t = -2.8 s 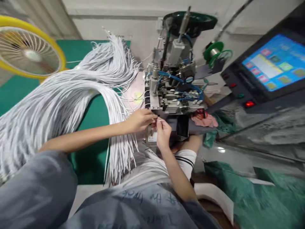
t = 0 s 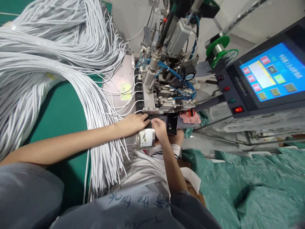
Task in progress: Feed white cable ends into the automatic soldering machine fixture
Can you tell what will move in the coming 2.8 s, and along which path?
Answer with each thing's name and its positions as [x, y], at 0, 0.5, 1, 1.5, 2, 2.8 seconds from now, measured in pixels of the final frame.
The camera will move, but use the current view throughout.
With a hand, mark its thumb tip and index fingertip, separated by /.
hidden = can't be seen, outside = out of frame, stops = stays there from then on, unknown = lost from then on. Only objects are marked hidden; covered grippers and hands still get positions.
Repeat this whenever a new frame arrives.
white cable: [149, 121] [149, 121] [146, 122] [138, 117] hidden hidden
white cable: hidden hidden hidden [126, 145] [137, 140] [152, 123]
left hand: [142, 123]/[148, 121] [143, 123]/[147, 122] [139, 123]/[139, 124] [133, 114]/[134, 114] [152, 126]/[150, 127] [150, 123]/[154, 124]
right hand: [151, 120]/[151, 123] [155, 121]/[153, 119] [150, 120]/[151, 123] [131, 144]/[131, 144] [139, 141]/[137, 141] [155, 122]/[152, 121]

